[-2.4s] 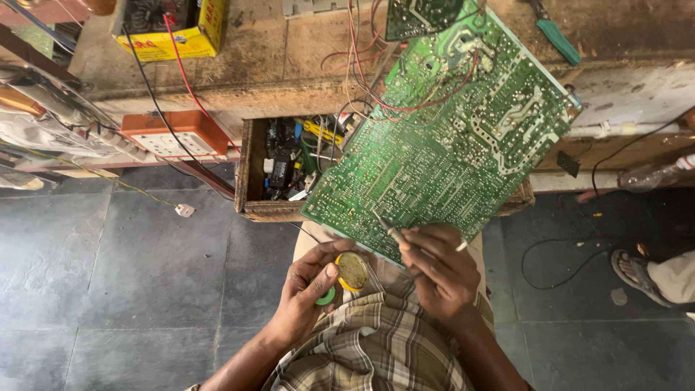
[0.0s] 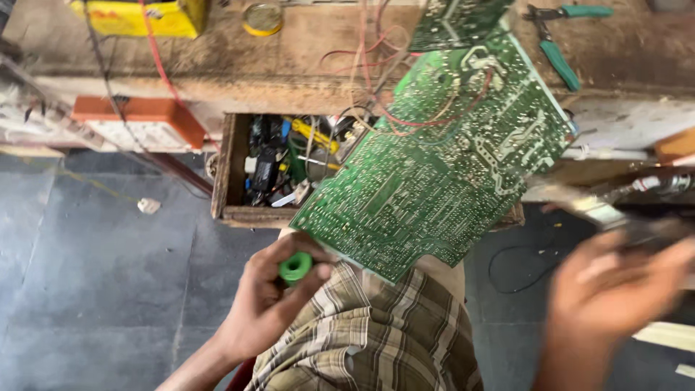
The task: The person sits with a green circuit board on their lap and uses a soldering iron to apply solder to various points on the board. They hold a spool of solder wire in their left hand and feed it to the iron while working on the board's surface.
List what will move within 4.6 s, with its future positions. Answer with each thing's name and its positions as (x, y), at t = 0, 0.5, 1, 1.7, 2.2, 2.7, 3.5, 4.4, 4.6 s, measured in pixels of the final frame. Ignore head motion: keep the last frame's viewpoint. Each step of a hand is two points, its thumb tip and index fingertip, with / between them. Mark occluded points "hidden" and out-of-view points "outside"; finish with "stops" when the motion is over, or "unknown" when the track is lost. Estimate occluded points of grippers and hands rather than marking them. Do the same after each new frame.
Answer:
soldering iron with black handle: (608, 217) (429, 254) (421, 247) (464, 255) (452, 256) (450, 255) (448, 262) stops
green solder wire spool: (294, 266) (343, 301) (319, 296) (296, 250) (297, 248) stops
left hand: (328, 275)/(326, 270) (375, 317)/(369, 301) (360, 308)/(350, 290) (328, 237)/(315, 231) stops
right hand: (654, 234)/outside (420, 311)/(446, 297) (407, 293)/(429, 283) (495, 287)/(489, 262) (480, 280)/(474, 260) (476, 283)/(471, 260) (469, 289)/(469, 268) (474, 288)/(473, 267) (475, 288)/(475, 268)

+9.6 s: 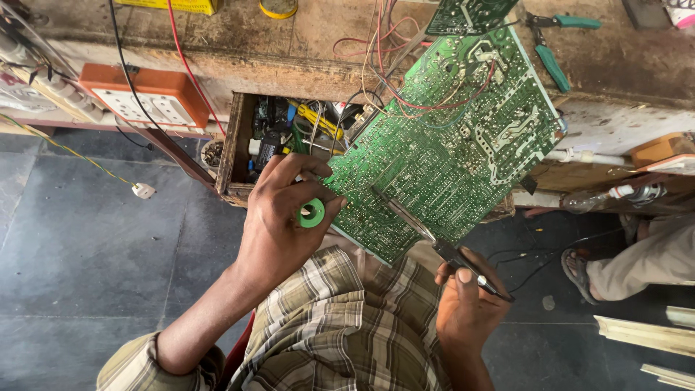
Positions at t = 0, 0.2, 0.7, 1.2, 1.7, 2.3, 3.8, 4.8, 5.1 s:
left hand: (339, 205)/(331, 199) (342, 204)/(334, 199) (351, 199)/(342, 192) stops

